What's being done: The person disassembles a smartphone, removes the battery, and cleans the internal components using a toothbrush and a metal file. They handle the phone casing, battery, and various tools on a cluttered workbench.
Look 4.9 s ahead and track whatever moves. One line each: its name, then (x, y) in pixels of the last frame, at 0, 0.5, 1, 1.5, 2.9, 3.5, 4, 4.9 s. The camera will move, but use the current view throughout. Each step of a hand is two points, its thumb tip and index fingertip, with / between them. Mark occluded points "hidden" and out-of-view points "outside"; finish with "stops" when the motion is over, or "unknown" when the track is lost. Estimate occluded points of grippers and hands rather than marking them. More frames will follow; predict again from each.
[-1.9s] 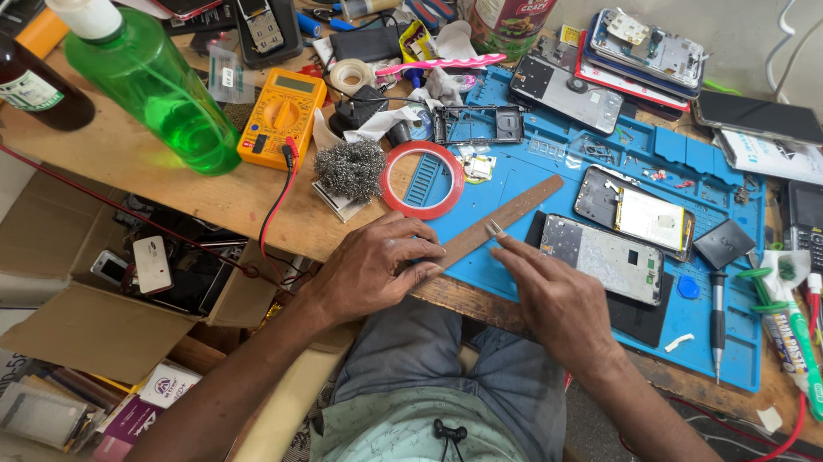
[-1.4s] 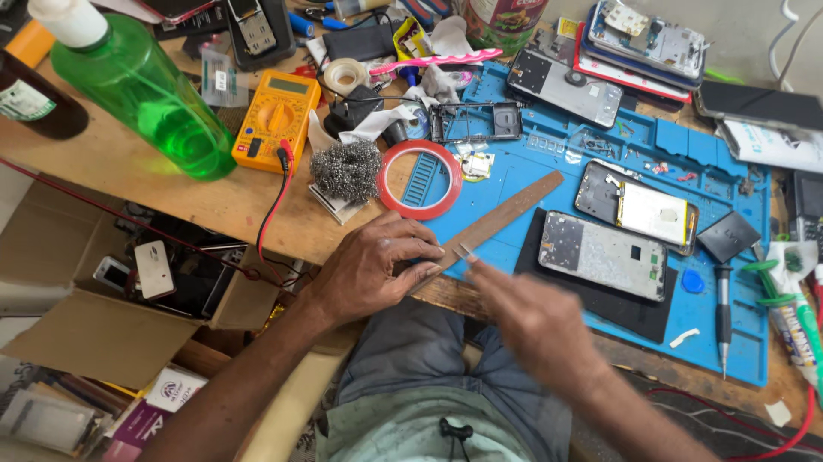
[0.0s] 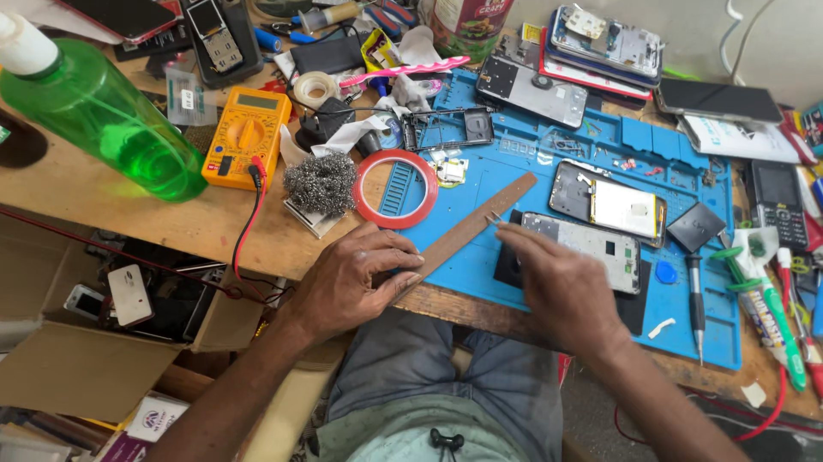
metal tweezers: (499, 223) (462, 265) (486, 252) (506, 236) (487, 250) (504, 223) (464, 261) (487, 249)
right hand: (502, 301)/(487, 259) (515, 287)/(485, 258) (504, 278)/(477, 247) (517, 260)/(516, 231) (496, 281)/(477, 252) (508, 286)/(488, 261) (509, 296)/(496, 262) (505, 264)/(493, 241)

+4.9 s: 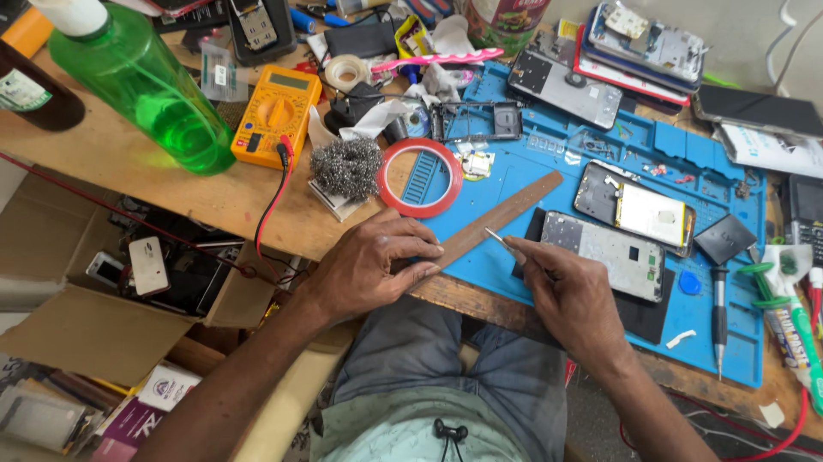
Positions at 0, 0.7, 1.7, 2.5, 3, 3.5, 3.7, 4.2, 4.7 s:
metal tweezers: (507, 245) (504, 240) (515, 226) (523, 222) (511, 254) (482, 260) (477, 259) (500, 241) (513, 245)
right hand: (524, 262)/(514, 238) (527, 275)/(513, 243) (514, 274)/(497, 241) (509, 303)/(516, 261) (517, 278)/(504, 248) (516, 271)/(500, 244) (517, 274)/(499, 239) (519, 273)/(508, 245) (523, 268)/(506, 238)

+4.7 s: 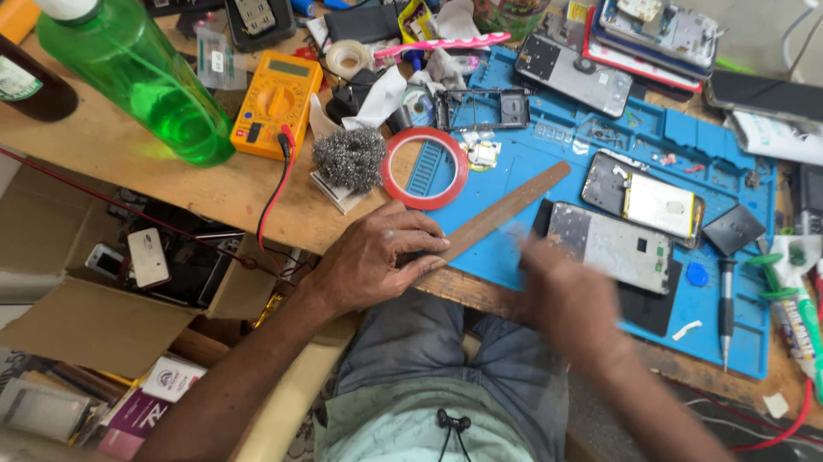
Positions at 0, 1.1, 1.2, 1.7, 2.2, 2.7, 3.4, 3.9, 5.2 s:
metal tweezers: (518, 235) (500, 231) (499, 228) (517, 221) (503, 245) (506, 256) (530, 264) (529, 267) (561, 257)
crumpled grey-white wiping cloth: (444, 68) (444, 68) (444, 68) (444, 68) (444, 68) (444, 68) (444, 68) (444, 68) (450, 36)
left hand: (438, 265)/(442, 246) (438, 264)/(442, 246) (438, 265)/(443, 247) (438, 266)/(443, 247) (439, 266)/(442, 247) (445, 262)/(448, 240) (526, 274)/(524, 268) (502, 240)/(505, 237) (446, 42)/(452, 34)
right hand: (528, 257)/(512, 227) (517, 260)/(510, 230) (516, 259)/(509, 225) (525, 254)/(510, 224) (522, 250)/(508, 225) (522, 276)/(519, 252) (540, 287)/(526, 276) (542, 286)/(526, 277) (564, 272)/(555, 254)

